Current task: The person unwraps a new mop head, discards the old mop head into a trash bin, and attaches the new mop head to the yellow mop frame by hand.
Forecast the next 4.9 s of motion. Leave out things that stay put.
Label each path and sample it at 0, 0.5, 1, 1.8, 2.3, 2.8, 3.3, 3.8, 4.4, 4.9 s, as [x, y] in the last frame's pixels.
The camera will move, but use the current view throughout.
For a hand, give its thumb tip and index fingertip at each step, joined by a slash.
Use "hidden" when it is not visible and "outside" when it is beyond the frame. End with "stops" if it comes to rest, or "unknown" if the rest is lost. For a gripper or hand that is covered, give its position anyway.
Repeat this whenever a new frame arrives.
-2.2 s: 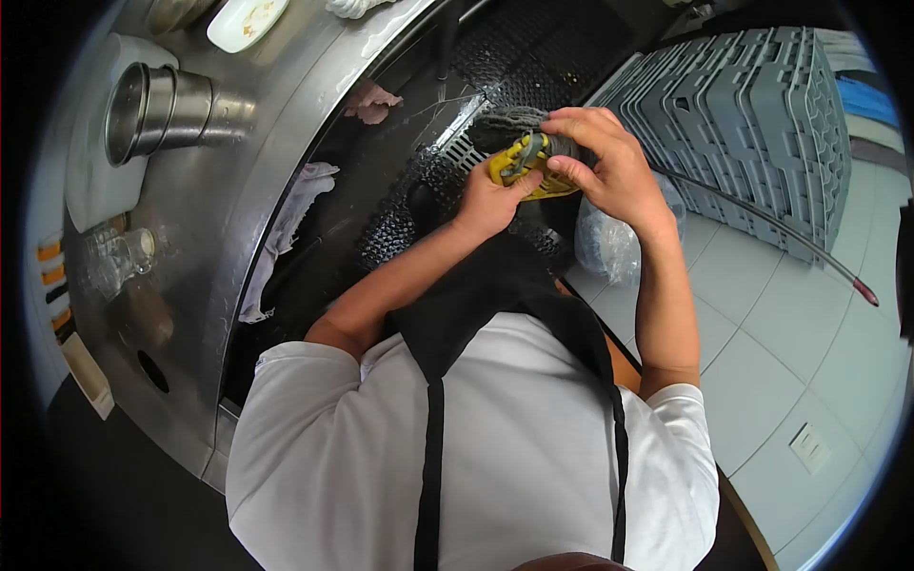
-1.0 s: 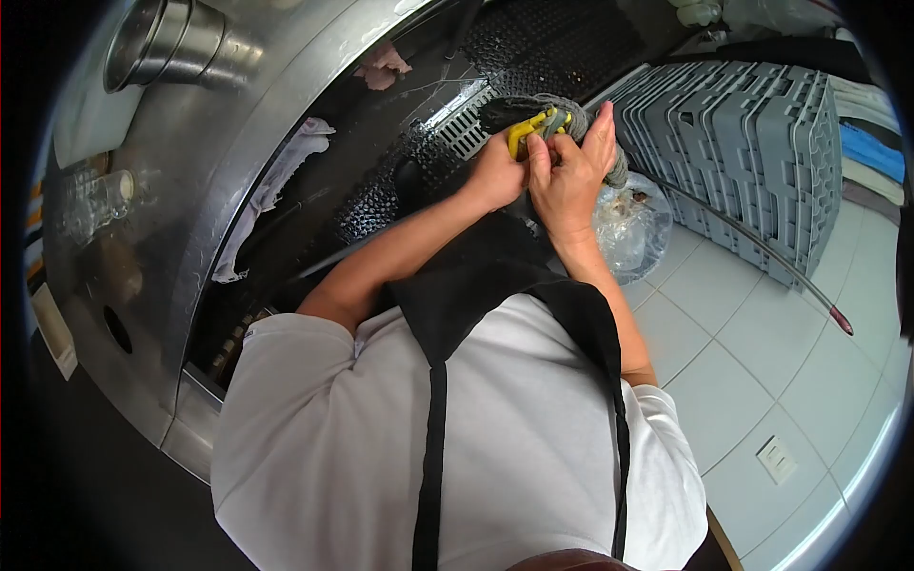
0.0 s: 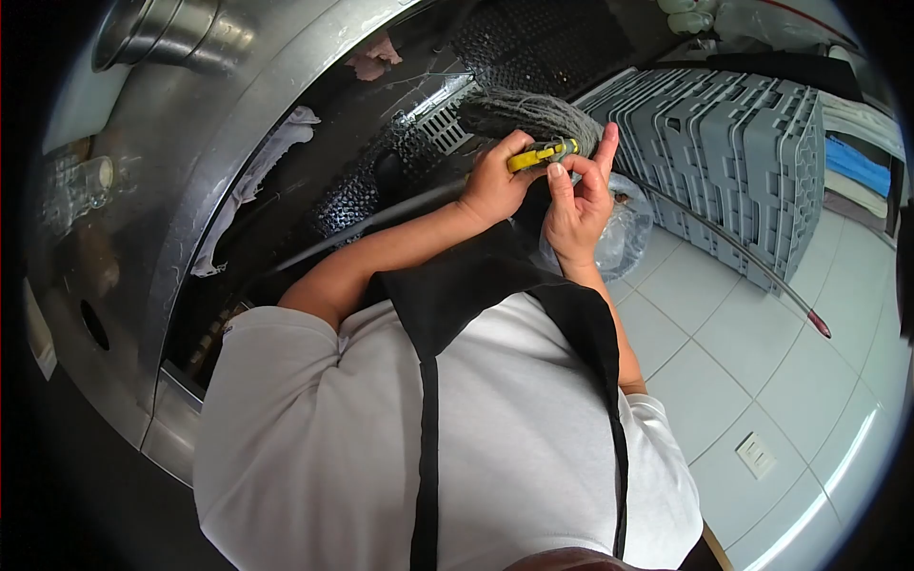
yellow mop frame with handle: [534, 157] [529, 174] [543, 169] [542, 177] [542, 174] [541, 177] [534, 177] [527, 178] [535, 179] [538, 179]
grey string mop head: [540, 114] [534, 125] [576, 146] [588, 194] [585, 189] [587, 175] [590, 181] [505, 121] stops
grey-green cloth strip: [560, 148] [557, 166] [536, 133] [526, 138] [529, 132] [533, 129] [532, 127] [539, 118] [544, 136] [541, 142]
left hand: [551, 167]/[532, 152] [530, 177]/[523, 165] [537, 157]/[530, 139] [533, 146]/[531, 138] [538, 148]/[536, 136] [533, 147]/[542, 135] [508, 147]/[533, 128] [516, 143]/[532, 130] [518, 152]/[527, 139] [520, 154]/[530, 146]
right hand: [553, 168]/[556, 165] [574, 180]/[582, 175] [587, 164]/[604, 153] [549, 129]/[546, 120] [545, 112]/[549, 109] [538, 97]/[542, 107] [544, 96]/[547, 100] [538, 141]/[539, 135] [552, 149]/[564, 137] [561, 143]/[566, 124]

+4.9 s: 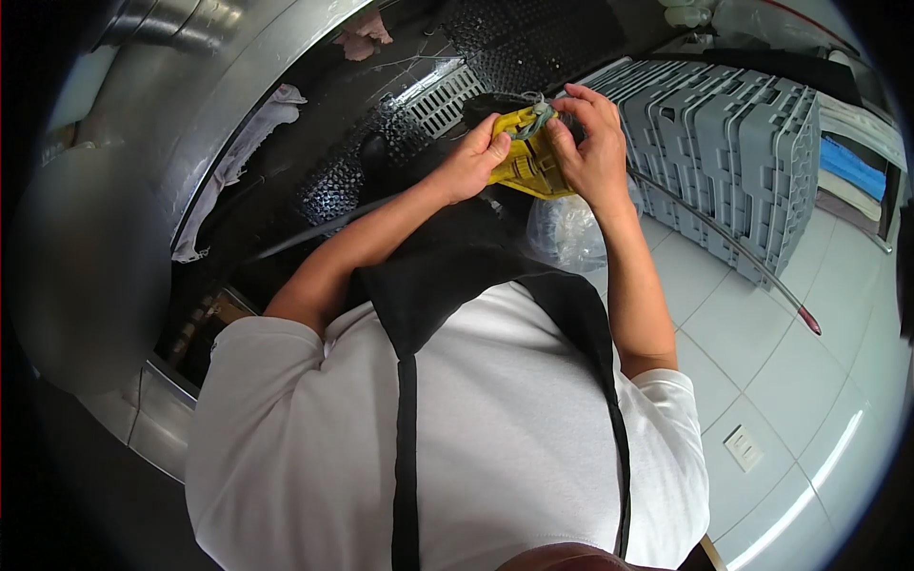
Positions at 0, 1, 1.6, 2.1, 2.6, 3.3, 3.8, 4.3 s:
yellow mop frame with handle: [530, 160] [524, 124] [525, 131] [529, 135] [543, 140] [540, 140] [548, 144] [557, 150]
grey string mop head: [500, 104] [576, 123] [554, 104] [562, 104] [575, 106] stops
grey-green cloth strip: [534, 121] [539, 115] [550, 125] [549, 130] [560, 133] [553, 133] [560, 140] [562, 149]
left hand: [512, 134]/[522, 127] [520, 115]/[524, 133] [521, 139]/[529, 135] [527, 122]/[539, 122] [557, 131]/[559, 130] [547, 121]/[555, 123] [557, 132]/[559, 137] [561, 138]/[558, 143]
right hand: [554, 123]/[561, 104] [545, 130]/[538, 123] [549, 140]/[542, 137] [547, 138]/[547, 142] [561, 137]/[563, 143] [550, 143]/[556, 142] [551, 146]/[560, 146] [555, 151]/[562, 151]

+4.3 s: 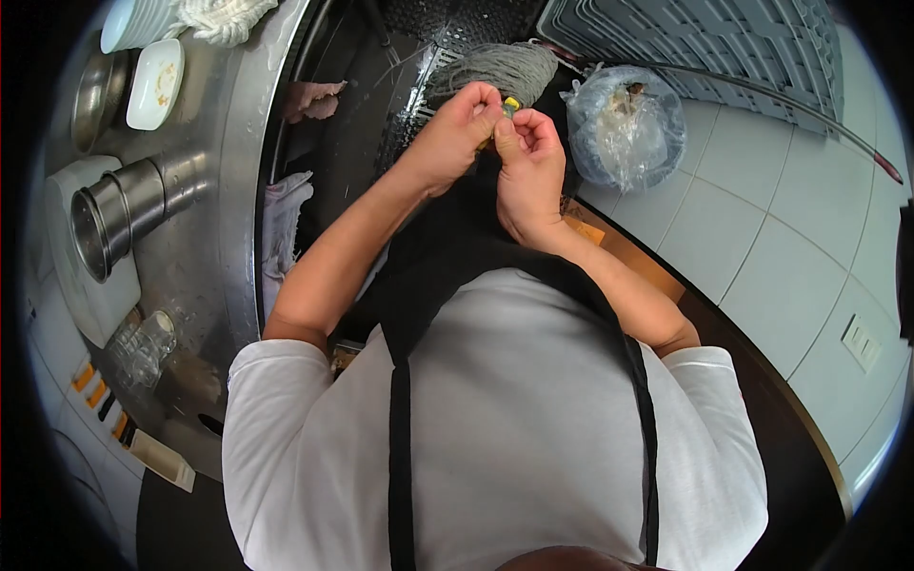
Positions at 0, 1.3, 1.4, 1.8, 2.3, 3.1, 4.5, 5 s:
yellow mop frame with handle: [504, 117] [512, 111] [515, 115] [510, 128] [500, 120] [509, 121] [462, 113] [482, 117]
grey string mop head: [498, 69] [505, 65] [505, 64] [504, 66] [503, 68] [496, 69] [506, 67] [480, 61]
grey-green cloth strip: [508, 113] [510, 110] [515, 113] [515, 125] [508, 120] [513, 129] [474, 118] [492, 122]
left hand: [499, 104]/[503, 108] [506, 124]/[507, 102] [512, 124]/[512, 106] [525, 146]/[518, 114] [502, 130]/[488, 104] [500, 136]/[484, 99] [498, 134]/[504, 124] [485, 128]/[464, 95]
right hand: [500, 121]/[510, 114] [514, 120]/[514, 117] [517, 126]/[515, 123] [528, 127]/[525, 130] [521, 118]/[529, 124] [526, 130]/[545, 131] [491, 119]/[498, 111] [506, 124]/[505, 123]

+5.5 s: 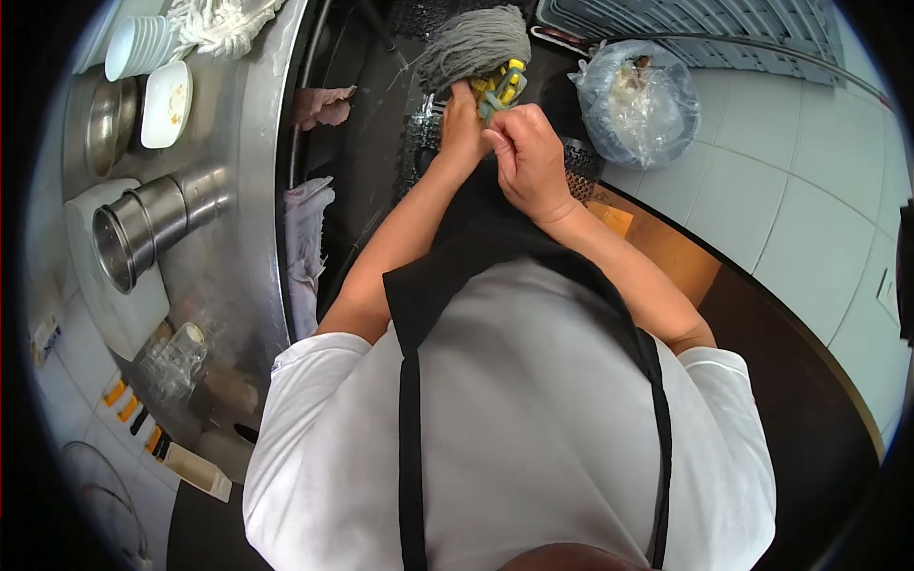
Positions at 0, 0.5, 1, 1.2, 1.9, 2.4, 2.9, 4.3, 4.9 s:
yellow mop frame with handle: [496, 89] [498, 93] [496, 93] [496, 93] [492, 94] [497, 89] [489, 90] [508, 99] [513, 98]
grey string mop head: [477, 43] [481, 44] [485, 44] [486, 46] [490, 45] [484, 44] [496, 44] [486, 53] [490, 53]
grey-green cloth strip: [494, 101] [498, 103] [495, 102] [494, 109] [497, 106] [507, 115] [492, 106] [508, 113] [506, 114]
right hand: [491, 130]/[496, 128] [526, 85]/[525, 85] [513, 98]/[524, 92] [520, 108]/[519, 100] [527, 87]/[531, 83] [547, 110]/[546, 116] [512, 85]/[511, 85] [526, 89]/[533, 90] [529, 100]/[531, 96]

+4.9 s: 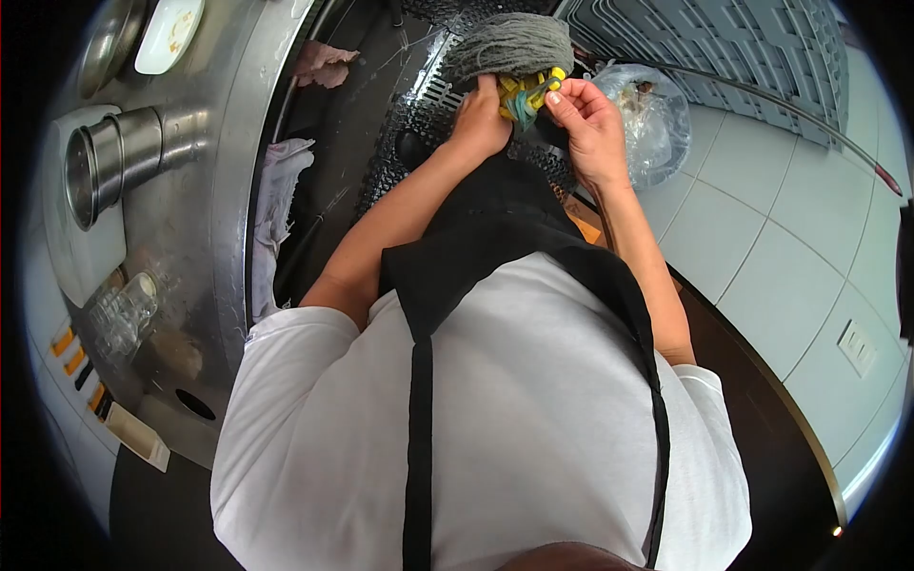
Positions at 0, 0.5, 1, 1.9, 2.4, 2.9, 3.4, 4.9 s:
grey-green cloth strip: [524, 106] [527, 106] [518, 107] [510, 99] [507, 96] [523, 101] [515, 102] [519, 111]
right hand: [550, 97]/[552, 94] [553, 96]/[557, 96] [555, 103]/[546, 114] [538, 80]/[540, 84] [539, 79]/[543, 74] [559, 87]/[561, 85] [540, 92]/[539, 97] [548, 94]/[547, 97]

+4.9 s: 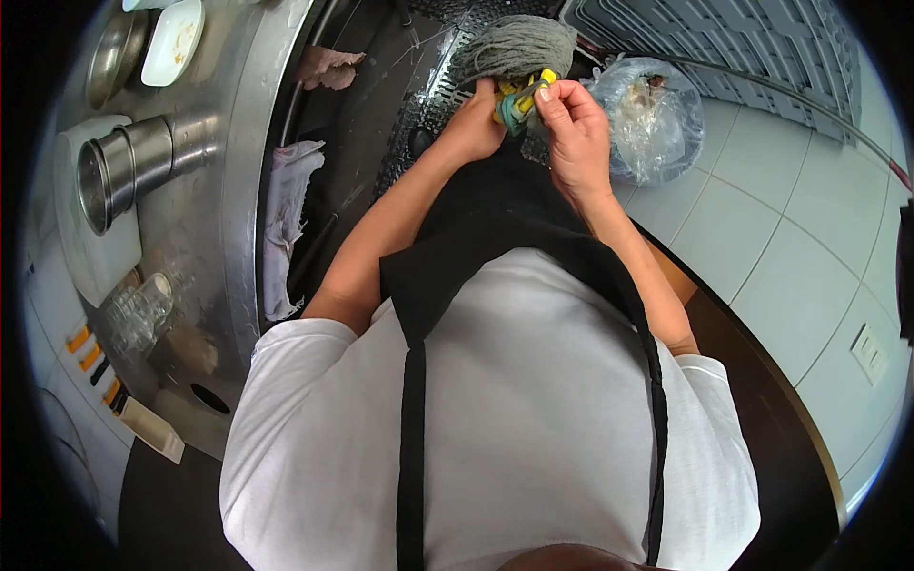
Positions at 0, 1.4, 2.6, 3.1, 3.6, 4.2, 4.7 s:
yellow mop frame with handle: [521, 97] [533, 112] [531, 109] [516, 89] [503, 73] [508, 68] [512, 77]
grey string mop head: [520, 47] [531, 50] [532, 49] [537, 41] [545, 39] [553, 33] [547, 21]
grey-green cloth strip: [513, 110] [533, 116] [524, 121] [484, 88] [445, 56] [447, 51] [460, 36]
left hand: [510, 112]/[493, 82] [573, 75]/[573, 108] [572, 75]/[553, 111] [480, 43]/[532, 75] [466, 44]/[515, 73] [423, 45]/[515, 64] [483, 57]/[510, 83]
right hand: [540, 92]/[540, 95] [558, 95]/[555, 109] [557, 121]/[578, 96] [545, 57]/[547, 24] [604, 89]/[598, 97] [582, 42]/[575, 46] [557, 11]/[568, 20]

